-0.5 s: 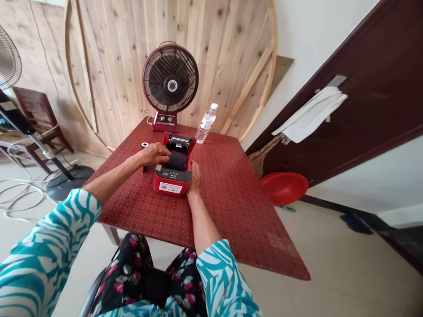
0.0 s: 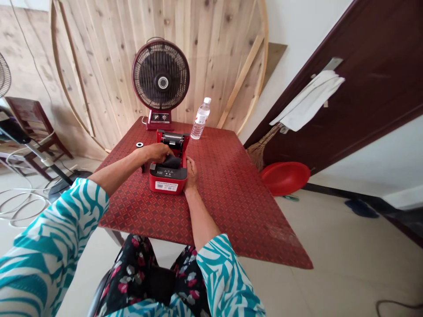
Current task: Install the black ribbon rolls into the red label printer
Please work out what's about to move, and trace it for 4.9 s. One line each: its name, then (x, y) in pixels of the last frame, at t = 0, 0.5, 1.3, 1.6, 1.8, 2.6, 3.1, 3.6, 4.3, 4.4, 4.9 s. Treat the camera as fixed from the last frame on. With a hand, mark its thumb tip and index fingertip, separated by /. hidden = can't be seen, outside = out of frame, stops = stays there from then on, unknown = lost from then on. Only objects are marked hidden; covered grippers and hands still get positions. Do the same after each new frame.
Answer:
black ribbon roll with white core: (171, 162) (170, 162) (133, 130) (130, 133) (128, 135) (133, 146) stops
black ribbon roll with white core: (139, 146) (139, 146) (139, 146) (139, 146) (139, 146) (139, 146) (139, 146) (139, 146) (142, 139) (137, 136) (167, 157)
left hand: (161, 159)/(172, 163) (162, 158)/(173, 157) (134, 133)/(129, 123) unknown

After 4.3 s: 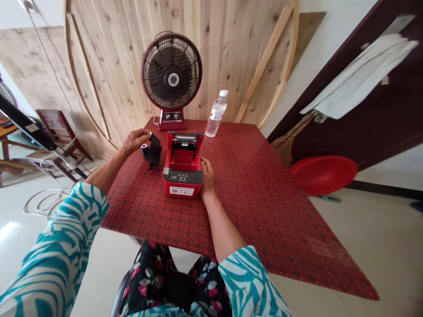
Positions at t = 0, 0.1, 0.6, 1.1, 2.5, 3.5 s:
black ribbon roll with white core: (154, 142) (148, 139) (181, 160) (182, 161) (184, 170) (184, 170)
left hand: (150, 138)/(152, 137) (146, 133)/(149, 131) (185, 164)/(187, 157) (188, 164)/(190, 161) (177, 175)/(184, 173) (163, 175)/(175, 161)

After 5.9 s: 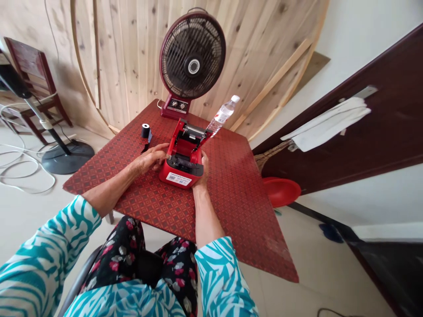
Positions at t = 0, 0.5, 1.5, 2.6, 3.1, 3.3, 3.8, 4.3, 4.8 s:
black ribbon roll with white core: (145, 131) (145, 131) (145, 131) (145, 131) (149, 133) (144, 131) (191, 143) (183, 157) (188, 156)
black ribbon roll with white core: (182, 159) (182, 159) (190, 149) (160, 136) stops
left hand: (168, 156)/(170, 145) (183, 150)/(186, 151) (184, 151)/(191, 145) (157, 129)/(157, 120) (148, 136)/(147, 128) (145, 130)/(143, 125) (184, 148)/(189, 143) (176, 154)/(183, 157) (184, 146)/(184, 155)

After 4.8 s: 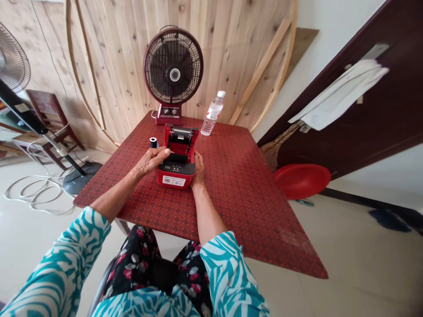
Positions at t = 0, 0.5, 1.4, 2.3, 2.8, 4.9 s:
left hand: (170, 151)/(175, 159) (170, 167)/(175, 166) (169, 181)/(169, 149) (168, 168)/(163, 146) (159, 152)/(162, 147) (158, 156)/(165, 146)
right hand: (196, 156)/(191, 151) (199, 147)/(195, 142) (201, 156)/(191, 156) (197, 154)/(192, 149) stops

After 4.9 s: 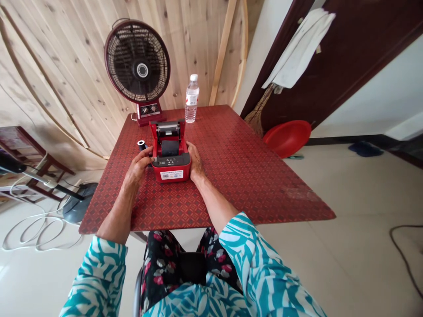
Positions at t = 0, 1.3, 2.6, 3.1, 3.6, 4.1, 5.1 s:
black ribbon roll with white core: (170, 148) (166, 149) (139, 161) stops
black ribbon roll with white core: (142, 145) (142, 145) (142, 145) (142, 145) (136, 143) (163, 143) (171, 155)
left hand: (153, 159)/(156, 147) (166, 153)/(169, 155) (140, 163)/(135, 155) (138, 149)/(136, 144) (137, 144)/(135, 143) (162, 147)/(165, 140) (160, 152)/(164, 157)

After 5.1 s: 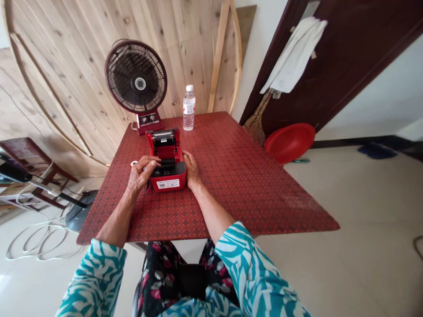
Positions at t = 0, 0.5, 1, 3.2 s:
left hand: (156, 162)/(160, 166) (158, 172)/(163, 172) (158, 172)/(155, 164) (154, 169)/(156, 155)
right hand: (185, 155)/(181, 152) (184, 142)/(181, 139) (187, 151)/(180, 154) unknown

